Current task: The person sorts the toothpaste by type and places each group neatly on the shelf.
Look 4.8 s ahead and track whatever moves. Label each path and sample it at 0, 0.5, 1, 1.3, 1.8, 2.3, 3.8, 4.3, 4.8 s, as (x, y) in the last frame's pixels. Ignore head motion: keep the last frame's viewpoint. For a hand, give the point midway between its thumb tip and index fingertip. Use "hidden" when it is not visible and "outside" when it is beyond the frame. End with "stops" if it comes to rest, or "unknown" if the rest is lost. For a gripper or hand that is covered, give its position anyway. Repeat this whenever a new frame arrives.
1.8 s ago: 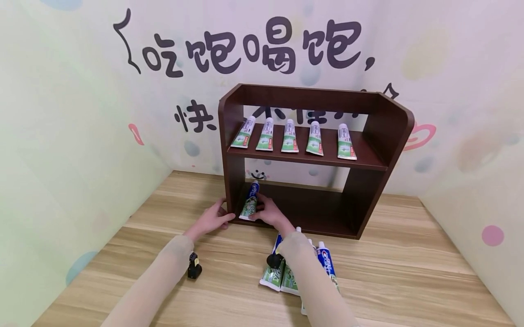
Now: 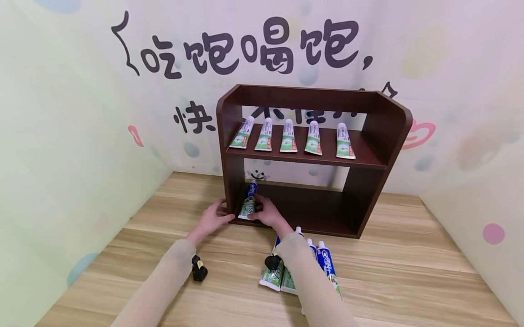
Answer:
right hand: (251, 205) (249, 204) (249, 203) (249, 203) (249, 203) (249, 203) (274, 209) (294, 213) (312, 225)

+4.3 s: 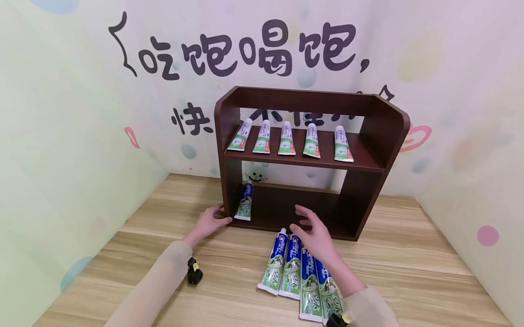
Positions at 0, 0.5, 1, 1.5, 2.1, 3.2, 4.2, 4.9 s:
right hand: (292, 216) (310, 227) (319, 235) (322, 244) (324, 254) (320, 266) (319, 264) (321, 260)

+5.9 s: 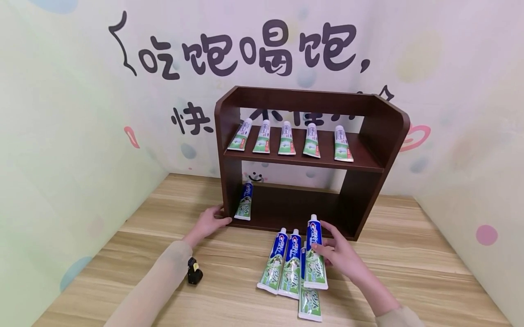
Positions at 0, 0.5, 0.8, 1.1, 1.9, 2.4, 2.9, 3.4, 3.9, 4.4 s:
blue and green toothpaste tube: (314, 253) (305, 237) (300, 227) (294, 219) (270, 197) (267, 195) (266, 201) stops
right hand: (315, 232) (307, 220) (302, 211) (297, 206) (275, 189) (271, 188) (267, 194) (262, 202) stops

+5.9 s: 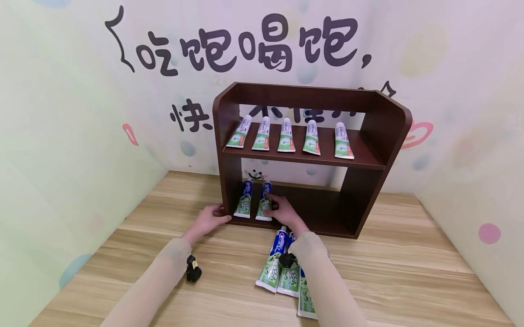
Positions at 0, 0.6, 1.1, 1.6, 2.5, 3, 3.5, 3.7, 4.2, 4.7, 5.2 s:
right hand: (264, 202) (264, 202) (264, 203) (264, 203) (264, 204) (264, 204) (265, 201) (270, 200) (280, 203) (296, 219) (307, 241)

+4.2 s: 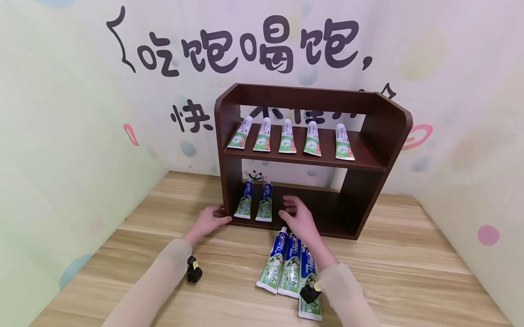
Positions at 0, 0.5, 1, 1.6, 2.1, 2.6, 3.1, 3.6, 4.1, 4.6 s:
blue and green toothpaste tube: (309, 281) (309, 281) (309, 281) (309, 283) (309, 285) (311, 280) (311, 280) (318, 275) (323, 276) (322, 271)
right hand: (281, 204) (296, 220) (307, 241) (304, 258) (302, 260) (305, 255) (304, 254) (308, 253) (310, 254) (312, 250)

